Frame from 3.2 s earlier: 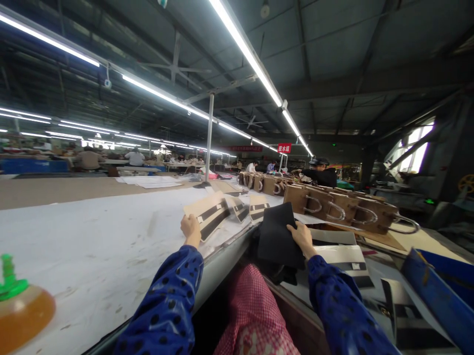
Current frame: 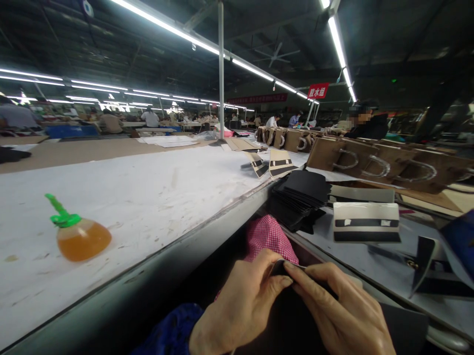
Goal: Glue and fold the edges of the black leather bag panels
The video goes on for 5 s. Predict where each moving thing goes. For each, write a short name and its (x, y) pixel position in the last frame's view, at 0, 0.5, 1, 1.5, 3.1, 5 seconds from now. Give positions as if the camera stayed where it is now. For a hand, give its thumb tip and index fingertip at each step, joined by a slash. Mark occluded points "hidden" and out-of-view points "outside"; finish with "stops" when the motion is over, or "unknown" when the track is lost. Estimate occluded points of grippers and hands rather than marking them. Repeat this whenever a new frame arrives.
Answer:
beige bag flap with black stripes: (293, 268) (319, 275) (320, 276) (300, 276) (299, 281) (321, 254)
black leather panel: (293, 318) (294, 316) (298, 318) (302, 316) (302, 313) (323, 288)
left hand: (288, 273)/(290, 274) (263, 271)/(272, 268) (266, 271)/(273, 272) (258, 278)/(265, 277) (259, 273)/(264, 273) (277, 261)/(271, 273)
right hand: (302, 283)/(283, 265) (319, 277)/(321, 273) (313, 269)/(316, 265) (325, 271)/(323, 272) (336, 274)/(325, 269) unknown

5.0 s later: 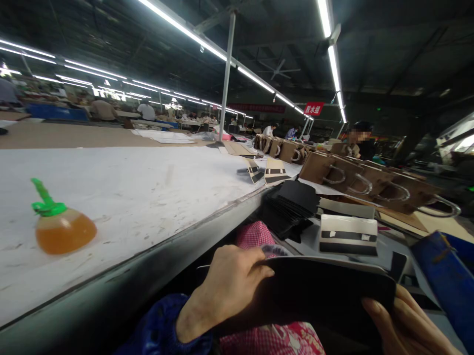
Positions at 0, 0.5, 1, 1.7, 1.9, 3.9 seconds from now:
beige bag flap with black stripes: (311, 261) (318, 267) (324, 262) (343, 274) (347, 280) (337, 306)
black leather panel: (311, 294) (312, 298) (324, 290) (329, 310) (333, 316) (323, 305)
left hand: (269, 266)/(263, 278) (278, 282)/(268, 293) (293, 266)/(304, 264) (291, 287)/(298, 301) (295, 291)/(317, 297) (328, 255)/(330, 266)

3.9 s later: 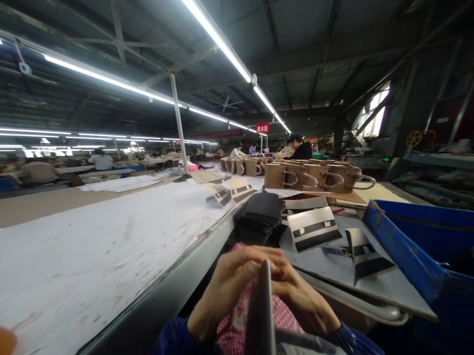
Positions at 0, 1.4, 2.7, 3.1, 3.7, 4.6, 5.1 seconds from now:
beige bag flap with black stripes: (270, 306) (236, 280) (226, 289) (249, 291) outside hidden hidden
black leather panel: (259, 311) (247, 327) (228, 324) (253, 315) outside hidden hidden
beige bag flap with black stripes: (221, 194) (221, 194) (221, 194) (221, 194) (221, 194) (213, 190) (130, 242)
left hand: (252, 263)/(268, 270) (217, 280)/(222, 285) (190, 285)/(191, 289) unknown

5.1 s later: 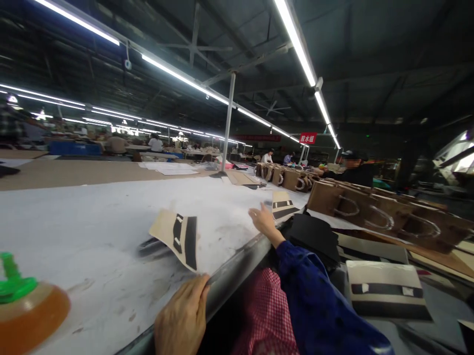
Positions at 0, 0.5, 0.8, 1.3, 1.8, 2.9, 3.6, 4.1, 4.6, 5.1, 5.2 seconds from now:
beige bag flap with black stripes: (283, 205) (276, 206) (234, 230) (234, 230) (234, 230) (234, 230) (234, 232) (265, 279) outside stops
black leather panel: hidden hidden hidden (306, 232) (313, 237) (301, 348) outside outside outside outside outside
right hand: (245, 218)/(248, 211) (254, 223)/(258, 215) (268, 236)/(270, 226) (304, 244)/(305, 237) (314, 252)/(312, 247) unknown

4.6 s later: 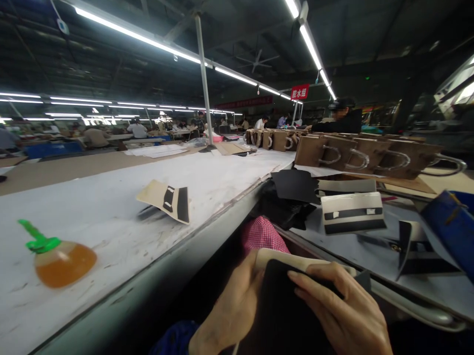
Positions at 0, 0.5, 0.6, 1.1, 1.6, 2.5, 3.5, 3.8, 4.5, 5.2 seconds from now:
beige bag flap with black stripes: (289, 262) (291, 262) (290, 263) (287, 265) (286, 265) (299, 271) (295, 273) (293, 283) (285, 276) (283, 291)
black leather panel: (289, 311) (288, 311) (289, 311) (292, 313) (289, 314) (291, 316) (294, 317) (297, 319) stops
left hand: (269, 264)/(274, 255) (273, 283)/(287, 261) (273, 284)/(288, 260) (276, 286)/(290, 259) (270, 279)/(285, 252) (268, 271)/(281, 274) (262, 282)/(270, 276) (262, 298)/(275, 287) (256, 279)/(262, 276) unknown
right hand: (308, 280)/(290, 273) (300, 282)/(285, 274) (301, 282)/(284, 273) (304, 283)/(283, 267) (305, 283)/(288, 264) (308, 280)/(303, 264) (313, 270)/(316, 271) (322, 272)/(320, 269) (324, 272)/(315, 266) (343, 273)/(329, 264)

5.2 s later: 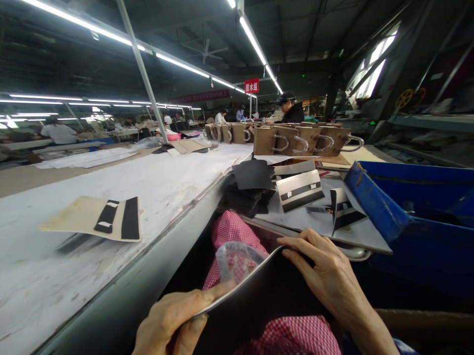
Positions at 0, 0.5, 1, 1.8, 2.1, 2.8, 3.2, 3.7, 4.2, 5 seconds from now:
beige bag flap with black stripes: (244, 279) (249, 240) (237, 235) (244, 225) (248, 232) (254, 231) (266, 228) (271, 224) (193, 260) (229, 225)
black leather panel: (256, 301) (242, 284) (234, 275) (251, 256) (253, 262) (259, 267) (266, 267) (272, 264) (209, 279) (226, 269)
right hand: (288, 246)/(278, 241) (302, 242)/(310, 234) (304, 246)/(290, 243) (281, 237)/(279, 234) (284, 230)/(285, 239) (284, 232)/(285, 245) (283, 234)/(284, 249) (280, 237)/(280, 249) (235, 250)/(221, 235) (244, 241)/(247, 245)

